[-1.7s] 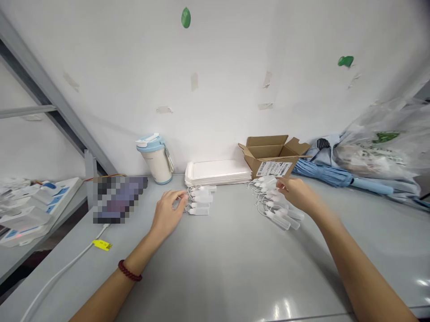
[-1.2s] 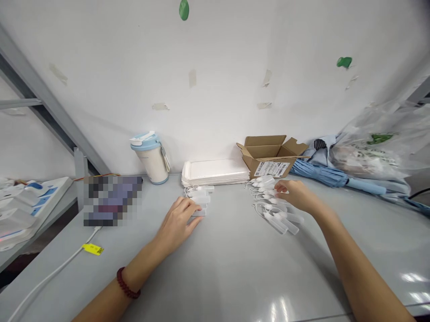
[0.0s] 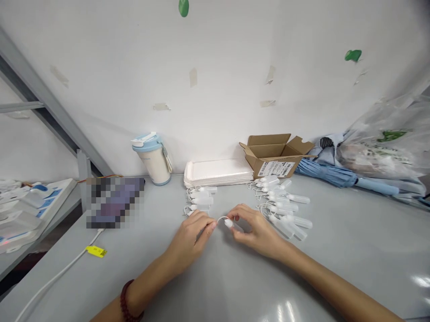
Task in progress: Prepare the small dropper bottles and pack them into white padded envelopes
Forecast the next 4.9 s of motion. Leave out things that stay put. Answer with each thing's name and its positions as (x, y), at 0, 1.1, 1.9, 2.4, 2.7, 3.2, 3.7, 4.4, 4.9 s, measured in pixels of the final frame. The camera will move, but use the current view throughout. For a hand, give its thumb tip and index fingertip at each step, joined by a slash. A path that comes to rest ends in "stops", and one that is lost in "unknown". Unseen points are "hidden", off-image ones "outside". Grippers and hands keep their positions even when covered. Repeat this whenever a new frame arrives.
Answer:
small translucent dropper bottle: (235, 226) (230, 235) (228, 238) (228, 237) (227, 237) (228, 236) (228, 234) (232, 242) (233, 239)
left hand: (213, 224)/(219, 230) (214, 220)/(212, 236) (215, 223)/(215, 236) (216, 219)/(214, 236) (215, 219)/(215, 234) (216, 222)/(215, 236) (219, 231)/(222, 233) (223, 237)/(227, 245) (224, 237)/(227, 239)
right hand: (233, 228)/(228, 225) (228, 239)/(223, 234) (227, 241)/(223, 237) (227, 240)/(224, 236) (226, 239)/(224, 236) (226, 239)/(224, 235) (226, 238)/(222, 232) (227, 244)/(225, 243) (228, 240)/(224, 240)

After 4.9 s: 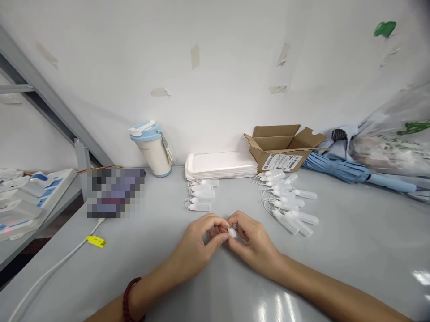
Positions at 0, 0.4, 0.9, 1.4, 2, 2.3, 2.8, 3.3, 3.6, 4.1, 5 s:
small translucent dropper bottle: (236, 235) (229, 223) (208, 204) (202, 205) (208, 207) stops
small translucent dropper bottle: (286, 223) (286, 223) (286, 223) (287, 223) (287, 223) (286, 225) (246, 220) (236, 226) (237, 223) (236, 227) (237, 229)
left hand: (225, 232)/(229, 234) (216, 221)/(218, 225) (197, 200)/(196, 208) (191, 199)/(191, 200) (199, 219)/(198, 217) (205, 218)/(205, 219) (215, 222)/(217, 215) (215, 219)/(219, 222) (213, 215)/(216, 220) (217, 223)/(222, 231) (218, 227)/(224, 234)
right hand: (230, 235)/(226, 234) (227, 229)/(227, 224) (240, 209)/(234, 211) (260, 191)/(258, 196) (282, 211)/(299, 222) (285, 221)/(294, 228) (242, 224)/(240, 223) (232, 227)/(228, 229) (233, 222)/(232, 231) (233, 227)/(228, 235) (232, 230)/(230, 237)

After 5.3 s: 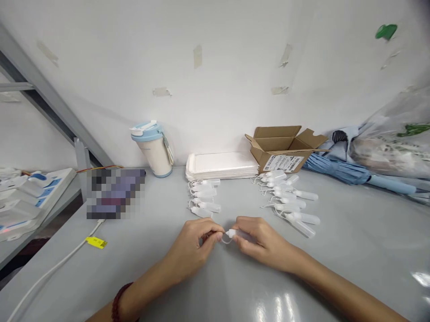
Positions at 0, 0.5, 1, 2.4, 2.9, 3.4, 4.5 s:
small translucent dropper bottle: (239, 235) (237, 237) (241, 228) (203, 215) stops
small translucent dropper bottle: (307, 218) (307, 218) (307, 218) (290, 202) (276, 204) (261, 223) (255, 244)
left hand: (220, 232)/(225, 240) (221, 235)/(224, 245) (221, 224)/(222, 229) (190, 195)/(189, 192) (199, 207)/(203, 205) (209, 214)/(214, 211) (223, 229)/(225, 231)
right hand: (233, 236)/(231, 244) (234, 241)/(230, 242) (237, 231)/(231, 232) (283, 202)/(278, 203) (269, 195)/(267, 200) (245, 199)/(246, 210) (236, 230)/(231, 237)

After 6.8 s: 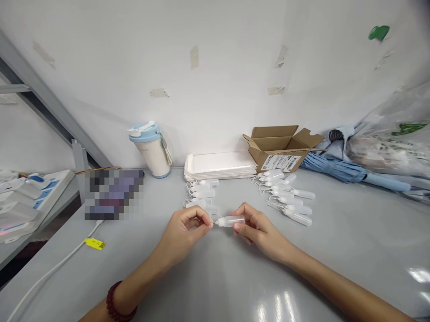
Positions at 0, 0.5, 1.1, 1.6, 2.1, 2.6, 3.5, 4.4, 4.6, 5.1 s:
small translucent dropper bottle: (231, 221) (228, 217) (204, 187) (205, 184) stops
small translucent dropper bottle: (299, 217) (299, 217) hidden hidden hidden (297, 216) (249, 248) (246, 235) (247, 232) (243, 235)
left hand: (212, 224)/(208, 227) (209, 218)/(206, 220) (194, 191)/(190, 192) (191, 191)/(192, 187) (188, 194)/(190, 190) (196, 202)/(200, 200) (218, 231)/(228, 221) (220, 232)/(227, 239) (222, 237)/(229, 241) (226, 226)/(229, 240)
right hand: (232, 223)/(233, 222) (234, 221)/(232, 218) (260, 190)/(258, 187) (259, 193)/(257, 191) (267, 192)/(265, 194) (289, 211)/(284, 208) (233, 233)/(238, 241) (233, 220)/(235, 230) (234, 218)/(237, 228) (231, 220)/(232, 227)

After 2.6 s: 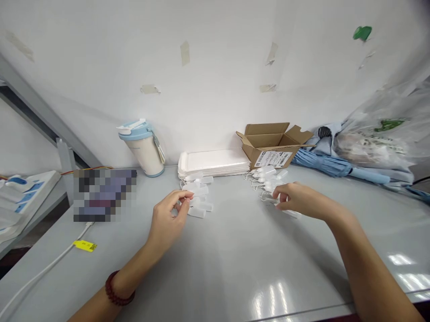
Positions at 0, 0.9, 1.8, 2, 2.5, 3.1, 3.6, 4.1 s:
small translucent dropper bottle: (288, 210) (241, 241) (239, 230) (239, 227) (235, 230) (235, 231) (233, 233) (231, 236)
left hand: (189, 200)/(194, 198) (212, 227)/(221, 217) (214, 228)/(220, 234) (216, 233)/(222, 236) (220, 222)/(222, 235) (220, 219)/(220, 236) (222, 227)/(220, 240) (221, 232)/(221, 245)
right hand: (280, 205)/(276, 203) (226, 229)/(231, 236) (227, 215)/(229, 225) (227, 214)/(230, 224) (224, 216)/(225, 223) (223, 217)/(223, 224) (222, 218)/(222, 224) (222, 220)/(222, 231)

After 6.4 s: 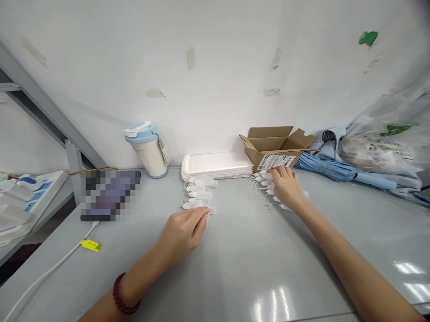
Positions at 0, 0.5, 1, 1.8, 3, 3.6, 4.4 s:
small translucent dropper bottle: hidden hidden (271, 176) (232, 210) (228, 219) (203, 197) (201, 195)
left hand: (204, 217)/(210, 214) (202, 217)/(210, 215) (204, 217)/(210, 215) (212, 212)/(215, 220) (216, 221)/(213, 236) (188, 196)/(192, 200) (188, 196)/(191, 195)
right hand: (279, 180)/(269, 172) (275, 180)/(270, 174) (271, 176)/(265, 172) (237, 206)/(231, 209) (234, 220)/(227, 219) (272, 177)/(265, 171) (273, 173)/(266, 168)

